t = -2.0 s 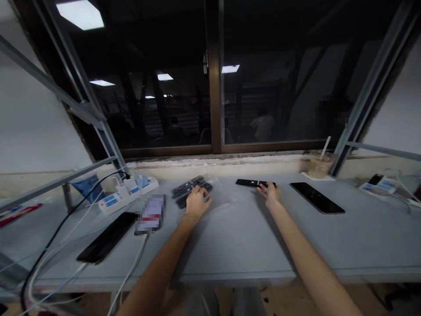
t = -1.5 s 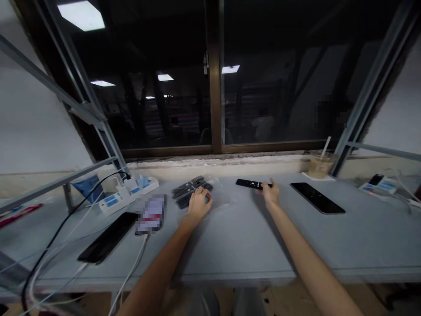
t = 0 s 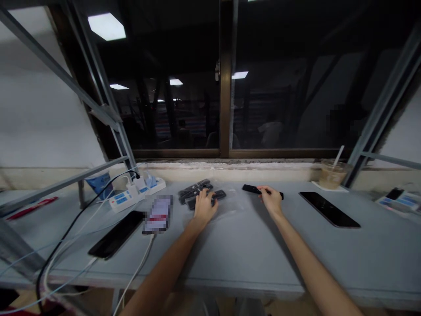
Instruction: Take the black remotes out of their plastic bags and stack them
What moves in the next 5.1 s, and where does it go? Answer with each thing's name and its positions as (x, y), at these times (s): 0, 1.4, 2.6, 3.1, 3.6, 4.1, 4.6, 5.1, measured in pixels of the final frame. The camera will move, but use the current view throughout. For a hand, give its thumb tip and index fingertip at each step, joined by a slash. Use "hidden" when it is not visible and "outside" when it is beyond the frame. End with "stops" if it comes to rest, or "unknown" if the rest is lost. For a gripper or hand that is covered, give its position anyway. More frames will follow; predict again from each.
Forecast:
black remote: (207, 199) (215, 201) (217, 196) (218, 196) (217, 199) (218, 197) (218, 198) (223, 190)
clear plastic bag: (212, 197) (221, 200) (223, 195) (223, 195) (222, 199) (224, 197) (224, 198) (223, 191)
left hand: (215, 200)/(215, 195) (220, 207)/(221, 197) (221, 201)/(223, 191) (220, 201)/(223, 190) (221, 204)/(225, 194) (221, 203)/(225, 193) (220, 202)/(226, 191) (215, 196)/(219, 185)
right hand: (262, 188)/(257, 189) (248, 196)/(245, 198) (248, 192)/(245, 193) (246, 193)/(239, 193) (240, 198)/(241, 204) (239, 193)/(239, 201) (237, 195)/(237, 199) (242, 190)/(240, 189)

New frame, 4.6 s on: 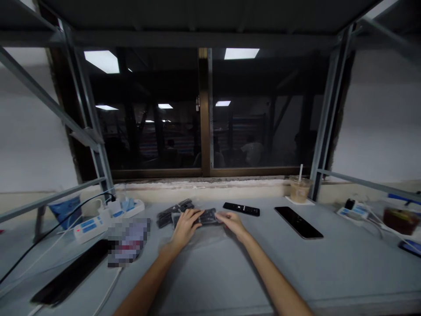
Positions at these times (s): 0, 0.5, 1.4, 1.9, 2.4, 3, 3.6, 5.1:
black remote: (198, 218) (202, 209) (242, 205) (235, 206) (231, 206) (222, 215) (237, 215) (244, 217)
clear plastic bag: (203, 218) (202, 210) (197, 208) (198, 208) (201, 221) (208, 234) (205, 235) (205, 240)
clear plastic bag: (176, 215) (176, 215) (176, 215) (176, 215) (176, 215) (176, 215) (176, 215) (184, 217)
left hand: (200, 223)/(206, 211) (194, 216)/(199, 205) (184, 216)/(187, 205) (187, 209)/(187, 212) (189, 215)/(191, 220) (201, 235)/(205, 233) (200, 234)/(208, 233) (190, 223)/(188, 212)
right hand: (216, 214)/(216, 218) (220, 208)/(219, 207) (260, 204)/(260, 202) (251, 202)/(247, 202) (247, 203)/(243, 202) (226, 221)/(231, 213) (240, 221)/(243, 214) (236, 216)/(230, 215)

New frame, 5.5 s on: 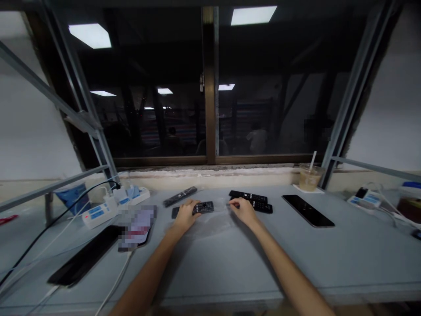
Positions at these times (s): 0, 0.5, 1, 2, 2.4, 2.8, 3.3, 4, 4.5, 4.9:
black remote: (193, 210) (198, 210) (198, 210) (198, 211) (199, 206) (201, 205) (204, 205) (204, 203) (219, 194) (234, 195)
clear plastic bag: (199, 209) (204, 209) (204, 210) (204, 211) (205, 205) (207, 204) (209, 204) (208, 202) (207, 196) (203, 205)
left hand: (199, 214)/(200, 203) (203, 215)/(207, 206) (206, 214)/(204, 204) (204, 216)/(205, 208) (204, 212)/(204, 199) (204, 210)/(205, 198) (206, 210)/(207, 198) (205, 208)/(207, 195) (197, 204)/(197, 193) (199, 205)/(198, 202)
right hand: (233, 206)/(228, 205) (232, 208)/(228, 208) (232, 211)/(229, 212) (229, 209)/(227, 210) (228, 203)/(225, 205) (230, 200)/(222, 204) (224, 201)/(222, 200) (222, 201)/(220, 201) (236, 189)/(234, 188) (249, 184)/(247, 186)

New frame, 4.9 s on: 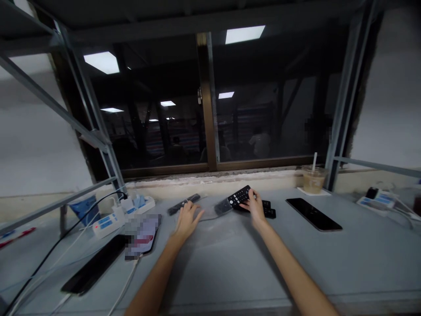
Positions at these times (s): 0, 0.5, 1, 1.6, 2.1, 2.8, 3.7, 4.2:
black remote: (233, 200) (240, 200) (232, 206) (230, 212) (239, 213) (249, 215) stops
clear plastic bag: (206, 212) (204, 201) (218, 215) (218, 229) (221, 231) (219, 226) stops
left hand: (202, 211)/(201, 209) (191, 203)/(192, 206) (201, 213)/(203, 214) (207, 223)/(215, 223) (223, 228)/(222, 228) (218, 219)/(218, 219) (216, 220)/(217, 221) (219, 223)/(221, 223)
right hand: (250, 189)/(249, 191) (255, 189)/(255, 189) (233, 210)/(235, 200) (236, 215)/(238, 210) (242, 217)/(239, 213) (240, 217)/(244, 211) (239, 213)/(236, 210) (239, 214)/(240, 208)

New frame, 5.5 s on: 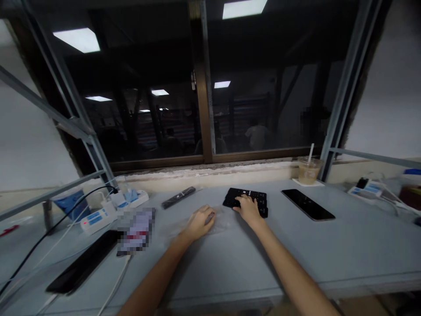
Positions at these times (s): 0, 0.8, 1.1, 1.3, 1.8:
left hand: (215, 216)/(217, 218) (212, 215)/(213, 217) (208, 211)/(210, 212) (198, 203)/(199, 203) (174, 206)/(171, 198)
right hand: (236, 207)/(235, 200) (236, 207)/(232, 202) (235, 208)/(231, 200) (233, 205)/(229, 199) (224, 190)/(221, 195)

